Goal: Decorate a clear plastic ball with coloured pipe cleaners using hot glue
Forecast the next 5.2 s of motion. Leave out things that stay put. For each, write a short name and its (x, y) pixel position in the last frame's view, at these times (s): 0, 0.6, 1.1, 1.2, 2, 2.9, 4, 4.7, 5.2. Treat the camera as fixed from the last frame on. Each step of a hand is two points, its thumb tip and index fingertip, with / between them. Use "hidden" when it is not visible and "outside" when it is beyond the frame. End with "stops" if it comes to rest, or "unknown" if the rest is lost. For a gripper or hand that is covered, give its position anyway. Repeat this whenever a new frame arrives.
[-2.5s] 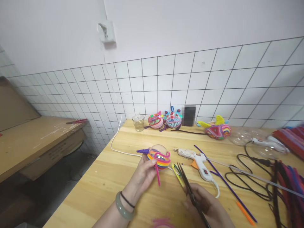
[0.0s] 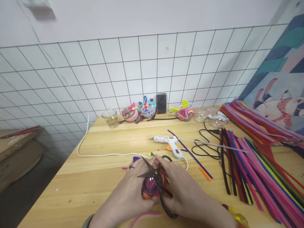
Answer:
clear plastic ball wrapped with coloured pipe cleaners: (152, 184) (140, 158) (150, 163) (150, 162) (152, 167) (139, 154) (141, 155) (144, 156) (146, 157)
large black scissors: (159, 179) (178, 170) (180, 170) (179, 176) (179, 184) (167, 178) (166, 183) (165, 187) (166, 187)
left hand: (154, 195)/(166, 165) (145, 169)/(136, 146) (156, 177)/(144, 150) (156, 177)/(145, 150) (157, 182)/(144, 151) (140, 160)/(133, 143) (144, 162)/(131, 143) (145, 164)/(134, 144) (147, 166)/(138, 145)
right hand: (162, 191)/(154, 157) (164, 170)/(167, 159) (160, 173)/(167, 163) (159, 176)/(167, 167) (166, 180)/(167, 173) (157, 182)/(157, 176) (158, 186)/(157, 182) (155, 192)/(157, 193) (154, 191)/(159, 195)

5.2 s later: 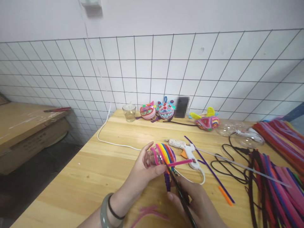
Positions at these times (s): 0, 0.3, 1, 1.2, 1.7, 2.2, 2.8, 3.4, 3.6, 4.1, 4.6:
clear plastic ball wrapped with coloured pipe cleaners: (163, 157) (163, 157) (162, 159) (162, 159) (145, 143) (150, 146) (170, 170) (172, 171) (172, 171) stops
large black scissors: (181, 193) (180, 192) (179, 191) (179, 191) (182, 188) (165, 195) (175, 211) stops
left hand: (165, 166)/(154, 143) (165, 167)/(154, 144) (166, 166)/(153, 145) (167, 167)/(152, 145) (147, 147)/(138, 134) (149, 148)/(145, 137) (173, 184)/(168, 155) (177, 189)/(171, 155) (176, 188)/(172, 156) (174, 188)/(170, 157) (175, 190)/(169, 154)
right hand: (167, 193)/(171, 198) (167, 191)/(170, 194) (170, 187)/(164, 184) (170, 187)/(165, 187) (176, 198)/(174, 195) (177, 209)/(169, 207) (179, 184)/(178, 183) (182, 184)/(184, 190) (181, 184)/(184, 190) (180, 185)/(183, 191) (181, 183)/(184, 192)

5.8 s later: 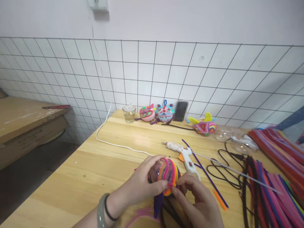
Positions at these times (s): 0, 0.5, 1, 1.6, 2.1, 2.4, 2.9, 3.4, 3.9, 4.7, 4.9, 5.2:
clear plastic ball wrapped with coloured pipe cleaners: (165, 176) (166, 178) (166, 177) (170, 181) (174, 179) (174, 176) (171, 179) (171, 181) (172, 181) (167, 177) (164, 174) (162, 171)
left hand: (168, 184)/(166, 158) (167, 188)/(168, 159) (176, 205)/(166, 155) (166, 207)/(166, 153) (164, 199)/(167, 153) (173, 195)/(168, 157) (170, 184)/(173, 162) (169, 184)/(173, 163) (173, 192)/(174, 164) (170, 180)/(167, 163) (165, 173)/(163, 159) (164, 171)/(161, 156)
right hand: (174, 184)/(176, 191) (174, 185)/(179, 195) (174, 184)/(180, 186) (170, 193)/(177, 166) (173, 190)/(185, 167) (174, 185)/(185, 162) (171, 188)/(178, 165) (170, 187)/(176, 166) (174, 188)/(176, 166) (174, 184)/(174, 161) (178, 179)/(177, 160) (176, 179)/(176, 162)

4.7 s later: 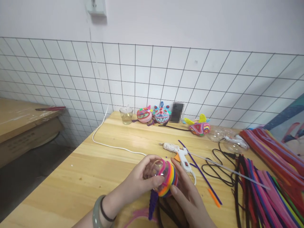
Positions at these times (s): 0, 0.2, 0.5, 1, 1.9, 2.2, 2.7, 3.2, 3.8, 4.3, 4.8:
clear plastic ball wrapped with coloured pipe cleaners: (163, 177) (161, 174) (159, 171) (162, 172) (161, 178) (167, 170) (167, 153) (147, 156) stops
left hand: (166, 179)/(164, 163) (162, 172)/(160, 159) (160, 171)/(158, 157) (164, 180)/(162, 154) (165, 191)/(160, 153) (148, 159)/(145, 141) (158, 169)/(140, 140) (147, 153)/(133, 136) (154, 163)/(134, 137) (155, 164)/(135, 137) (153, 161)/(136, 136)
right hand: (170, 183)/(170, 162) (174, 179)/(173, 160) (172, 179)/(172, 162) (170, 178)/(170, 158) (172, 185)/(164, 161) (174, 168)/(167, 157) (172, 152)/(173, 144) (160, 163)/(161, 154) (160, 165)/(157, 168) (160, 167)/(160, 170) (159, 163)/(160, 168)

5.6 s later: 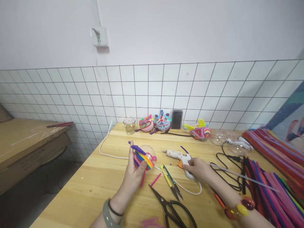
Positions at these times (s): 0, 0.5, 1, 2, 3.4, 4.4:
clear plastic ball wrapped with coloured pipe cleaners: (145, 158) (147, 161) (150, 164) (157, 171) (159, 166) (142, 156)
white hot glue gun: (185, 159) (192, 151) (191, 157) (181, 165) (184, 163) (174, 164)
right hand: (182, 166)/(192, 172) (189, 158)/(189, 162) (190, 167)/(189, 176) (178, 179)/(176, 172) (170, 175)/(173, 173) (178, 173)/(172, 176)

